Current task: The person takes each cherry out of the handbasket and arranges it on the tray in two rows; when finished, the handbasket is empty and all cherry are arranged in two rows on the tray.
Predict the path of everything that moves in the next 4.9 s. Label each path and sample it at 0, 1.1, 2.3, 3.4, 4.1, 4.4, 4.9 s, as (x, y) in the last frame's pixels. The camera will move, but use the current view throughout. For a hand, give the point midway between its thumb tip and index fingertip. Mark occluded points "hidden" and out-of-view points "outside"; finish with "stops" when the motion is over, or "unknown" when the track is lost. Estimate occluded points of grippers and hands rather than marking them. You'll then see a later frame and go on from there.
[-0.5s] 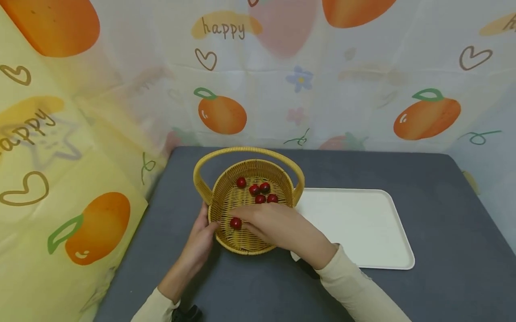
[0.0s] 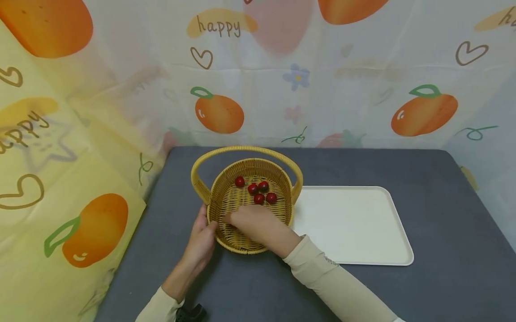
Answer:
red cherry: hidden (262, 214) (312, 194) (304, 199) stops
right hand: (227, 224) (257, 217) (303, 196) (295, 201) (313, 181) (286, 185) (247, 193)

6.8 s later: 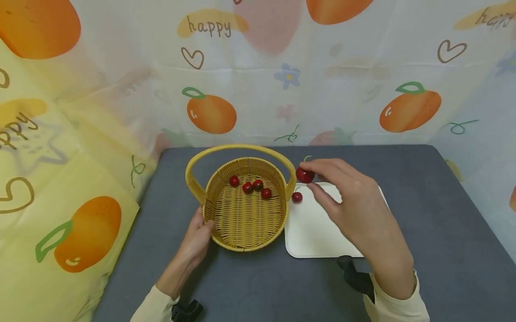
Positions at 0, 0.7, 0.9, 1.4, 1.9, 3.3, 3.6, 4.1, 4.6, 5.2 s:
red cherry: (305, 174) (317, 191) (315, 193) (314, 197) stops
right hand: (298, 180) (313, 194) (310, 197) (310, 199) (308, 198) (309, 190) (298, 182) (246, 190) (245, 193) (258, 194)

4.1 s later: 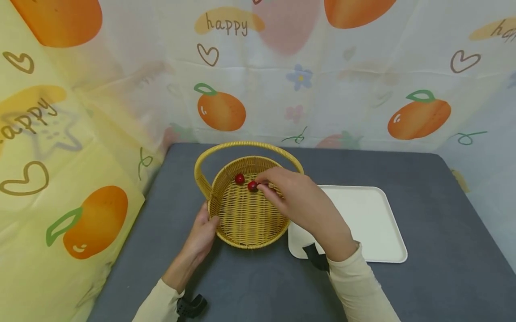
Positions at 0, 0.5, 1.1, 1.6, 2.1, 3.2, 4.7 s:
red cherry: hidden hidden hidden hidden (256, 197) (343, 193) (335, 199)
right hand: (254, 187) (251, 191) (264, 193) (261, 191) (254, 206) (335, 196) (329, 198)

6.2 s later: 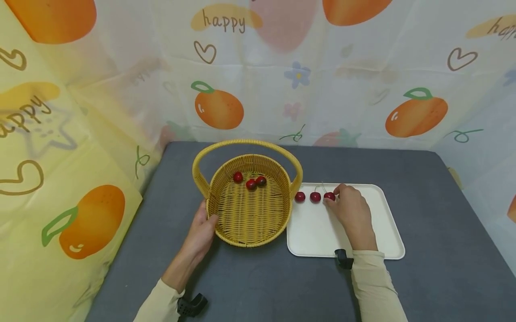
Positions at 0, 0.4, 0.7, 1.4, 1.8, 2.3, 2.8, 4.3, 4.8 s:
red cherry: (251, 184) (251, 184) (251, 184) (251, 184) (251, 184) hidden hidden (269, 189) (337, 183)
right hand: (326, 197) (326, 198) (326, 197) (312, 179) (261, 185) (237, 180) (243, 184) (262, 194) (327, 188)

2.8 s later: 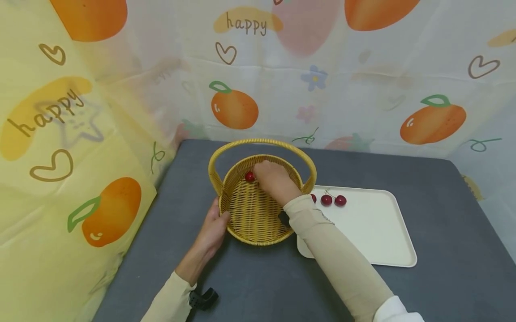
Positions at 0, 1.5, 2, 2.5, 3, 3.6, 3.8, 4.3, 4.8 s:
red cherry: hidden (287, 187) (354, 185) (329, 206) (317, 217) stops
right hand: (256, 183) (279, 192) (343, 190) (320, 209) (308, 219) (307, 222) (308, 221) (313, 212) (272, 199)

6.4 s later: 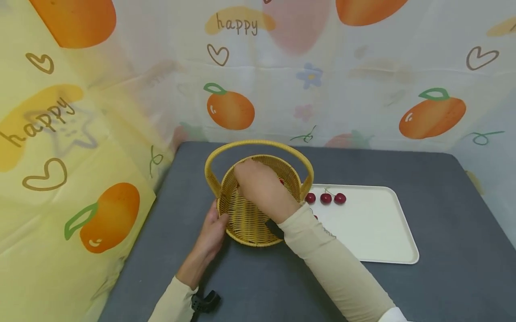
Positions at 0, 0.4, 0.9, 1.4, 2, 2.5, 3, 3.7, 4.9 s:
red cherry: hidden (271, 206) (331, 206) (331, 217) stops
right hand: (239, 188) (267, 209) (326, 210) (327, 220) (327, 222) (327, 222) (326, 217) (264, 191) (267, 185)

